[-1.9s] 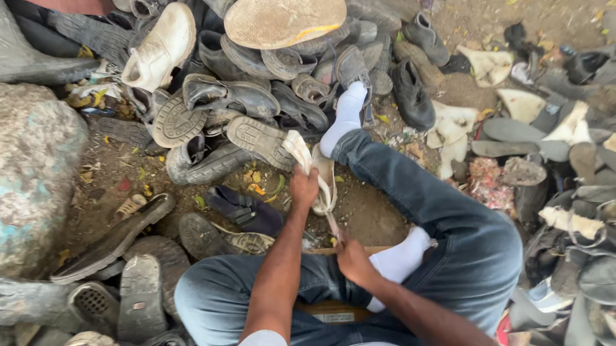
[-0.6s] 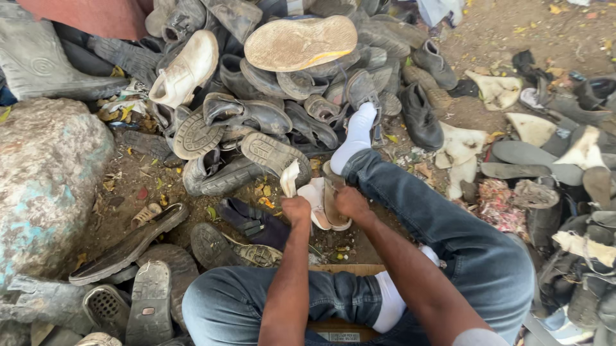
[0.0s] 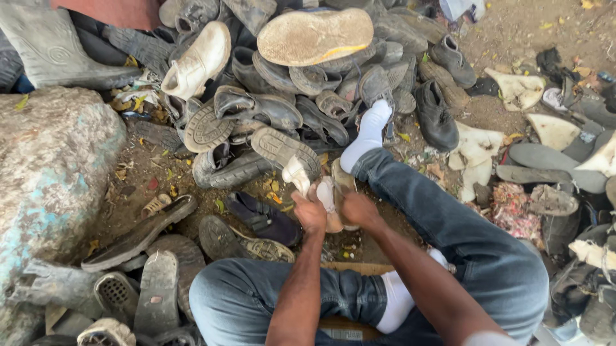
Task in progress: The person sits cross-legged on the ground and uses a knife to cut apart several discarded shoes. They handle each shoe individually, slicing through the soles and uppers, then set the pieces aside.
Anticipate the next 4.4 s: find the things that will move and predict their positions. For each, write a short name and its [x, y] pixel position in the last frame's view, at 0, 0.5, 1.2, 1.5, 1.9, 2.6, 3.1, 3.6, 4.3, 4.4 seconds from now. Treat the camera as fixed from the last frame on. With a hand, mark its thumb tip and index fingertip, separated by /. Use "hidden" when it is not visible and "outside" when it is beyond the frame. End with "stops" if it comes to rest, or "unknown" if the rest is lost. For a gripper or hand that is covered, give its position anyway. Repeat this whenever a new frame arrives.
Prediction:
knife: hidden hidden hidden [366, 223] [345, 211] [349, 222] [362, 199] [367, 185] [356, 192] [354, 193]
white shoe upper: [310, 188] [313, 189] [301, 210] [274, 194] [310, 181] [472, 170] hidden hidden hidden hidden
tan shoe sole: [345, 187] [342, 188] [340, 194] [340, 194] [340, 194] [340, 194] [340, 192] [185, 235] hidden hidden
left hand: [312, 185]/[301, 193] [313, 190]/[302, 197] [292, 208]/[283, 216] [281, 197]/[273, 200] [334, 187]/[306, 176] [463, 228]/[448, 191] [340, 206]/[334, 214] [219, 276]/[217, 265] [251, 211]/[254, 209] [247, 214]/[247, 215]
right hand: [345, 203]/[345, 200] [344, 210]/[344, 206] [356, 243]/[358, 243] [366, 234]/[371, 233] [346, 217]/[345, 206] [355, 238]/[355, 231] [364, 211]/[366, 198] [368, 203]/[373, 188] [359, 209]/[364, 194] [357, 210]/[362, 195]

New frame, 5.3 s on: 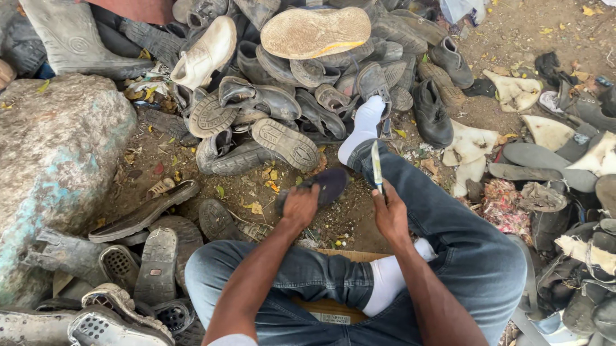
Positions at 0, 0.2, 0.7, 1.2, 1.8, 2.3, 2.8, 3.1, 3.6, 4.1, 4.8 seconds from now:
knife: [377, 171] [374, 172] [369, 179] [348, 194] [343, 201] [343, 206] [343, 213] [335, 214] [331, 225] [330, 227] [325, 232]
dark navy strap shoe (upper): [316, 190] [325, 185] [329, 178] [331, 180] [335, 181] [335, 183] [333, 185] [333, 184] [335, 187] [338, 194] [340, 195]
left hand: [314, 197]/[315, 189] [323, 192]/[323, 184] [350, 185]/[343, 182] [325, 197]/[325, 197] [327, 198]/[329, 197] [327, 199]/[326, 199] [326, 197]/[326, 195] [327, 196]/[326, 194] stops
right hand: [375, 191]/[379, 178] [373, 194]/[378, 178] [370, 204]/[373, 187] [359, 213]/[358, 202] [357, 228]/[356, 207] [355, 232]/[356, 212] [343, 216]/[344, 211] [337, 220]/[339, 228] [331, 232]/[329, 234] [324, 231]/[321, 236] [317, 239]/[315, 240]

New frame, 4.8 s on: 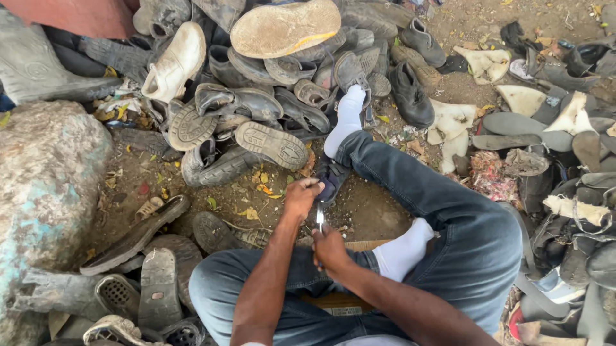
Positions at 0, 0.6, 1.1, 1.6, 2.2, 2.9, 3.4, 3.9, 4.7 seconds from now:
knife: [321, 220] [319, 208] [317, 214] [343, 228] [379, 214] [361, 195] [363, 200] [358, 188] [350, 204]
dark navy strap shoe (upper): [330, 181] [330, 182] [327, 182] [335, 187] [338, 176] [307, 185] stops
left hand: [322, 184]/[320, 180] [324, 188]/[320, 184] [315, 179]/[314, 175] [321, 200]/[323, 202] [362, 195]/[360, 195] [348, 179]/[343, 175] [346, 169]/[347, 164] [343, 171]/[340, 165] [330, 159]/[327, 154]
right hand: [314, 228]/[312, 230] [309, 213]/[309, 216] [307, 216]/[306, 217] [342, 233]/[338, 236] [376, 222]/[374, 225] [361, 208]/[358, 205] [366, 214]/[367, 210] [362, 198]/[364, 197] [348, 206]/[347, 197]

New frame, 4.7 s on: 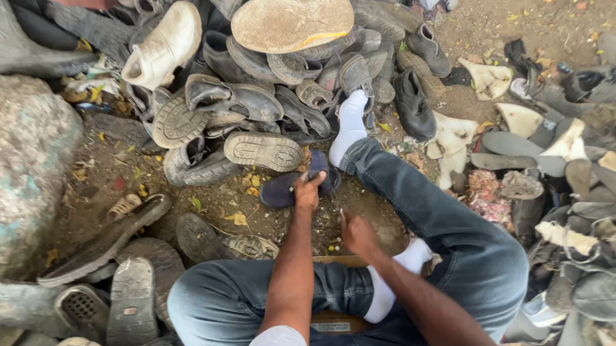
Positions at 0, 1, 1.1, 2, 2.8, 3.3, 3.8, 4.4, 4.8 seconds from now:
knife: [342, 213] [340, 200] [346, 198] [334, 197] [325, 214] [317, 223] [335, 226] [338, 224] [335, 232]
dark navy strap shoe (upper): [297, 186] [306, 188] [311, 189] [312, 184] [309, 181] [306, 181] [318, 179] stops
left hand: [326, 165]/[322, 159] [336, 178]/[331, 173] [341, 174]/[335, 168] [325, 170]/[325, 166] [301, 165]/[303, 162] [295, 162]/[300, 161] [327, 191]/[318, 202] [326, 186]/[319, 199] [322, 186]/[318, 200]
right hand: [340, 216]/[340, 206] [340, 205]/[337, 202] [340, 194]/[339, 191] [333, 203]/[334, 201] [327, 228]/[327, 224] [323, 240]/[321, 231] [331, 225]/[332, 223] [338, 232]/[340, 226] [337, 242]/[338, 238]

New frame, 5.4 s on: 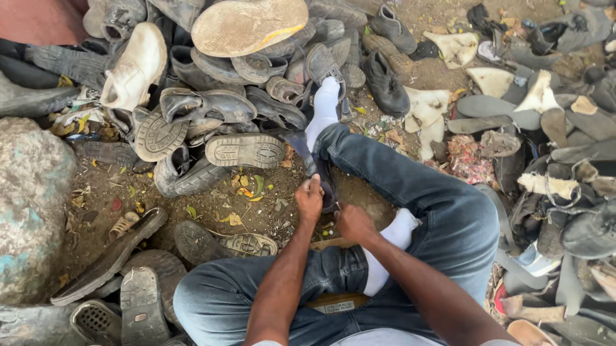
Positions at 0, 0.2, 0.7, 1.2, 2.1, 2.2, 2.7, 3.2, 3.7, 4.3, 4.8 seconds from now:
knife: [338, 207] [336, 218] [336, 227] [331, 221] [331, 211] [322, 213] [335, 207] hidden hidden hidden [331, 200]
dark navy strap shoe (upper): [315, 173] [313, 170] [316, 170] [317, 172] [288, 175] [288, 168] [299, 182] [307, 186] [308, 188] [310, 190] [313, 198]
left hand: [317, 173]/[321, 188] [317, 174]/[320, 189] [318, 173]/[322, 186] [316, 171]/[320, 183] [284, 175]/[278, 185] [278, 174]/[275, 170] [300, 160]/[294, 163] [305, 165]/[300, 169] [303, 168]/[298, 171] [302, 173]/[296, 177] [298, 180]/[293, 183]
right hand: [337, 213]/[341, 212] [336, 230]/[339, 223] [341, 243]/[343, 233] [330, 234]/[332, 232] [334, 222]/[334, 207] [327, 228]/[325, 208] [334, 213]/[338, 207] [310, 164]/[311, 154] [317, 174]/[316, 165] [331, 200]/[331, 186] [336, 210]/[337, 201]

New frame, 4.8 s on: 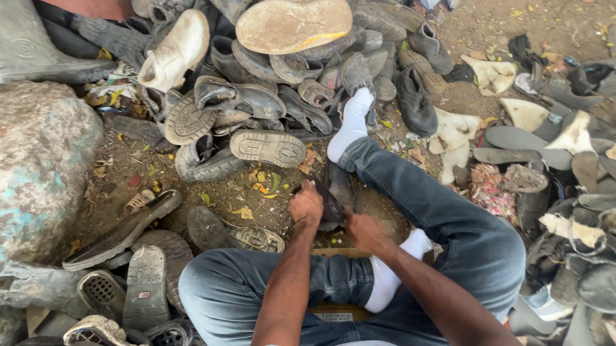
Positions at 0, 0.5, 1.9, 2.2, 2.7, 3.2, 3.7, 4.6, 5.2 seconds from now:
knife: [343, 210] [337, 215] [374, 242] [358, 208] [344, 211] [343, 201] [355, 196] [354, 185] [342, 185]
dark navy strap shoe (upper): [325, 205] [318, 210] [318, 265] [297, 202] [317, 193] [320, 195] [299, 200] hidden hidden
dark shoe sole: [342, 186] [342, 186] [342, 186] [342, 186] [342, 186] [342, 186] [342, 186] [325, 187] outside
left hand: [313, 185]/[307, 187] [308, 192]/[301, 196] [303, 243]/[297, 241] [285, 190]/[272, 188] [324, 179]/[313, 168] [323, 182]/[318, 157] [290, 177]/[286, 168] [313, 193]/[313, 199] [132, 282]/[134, 264]
right hand: [347, 221]/[349, 212] [345, 228]/[341, 214] [389, 252]/[378, 238] [366, 217]/[371, 219] [349, 219]/[352, 215] [346, 211]/[346, 196] [360, 211]/[361, 200] [355, 198]/[358, 188] [349, 202]/[350, 188]

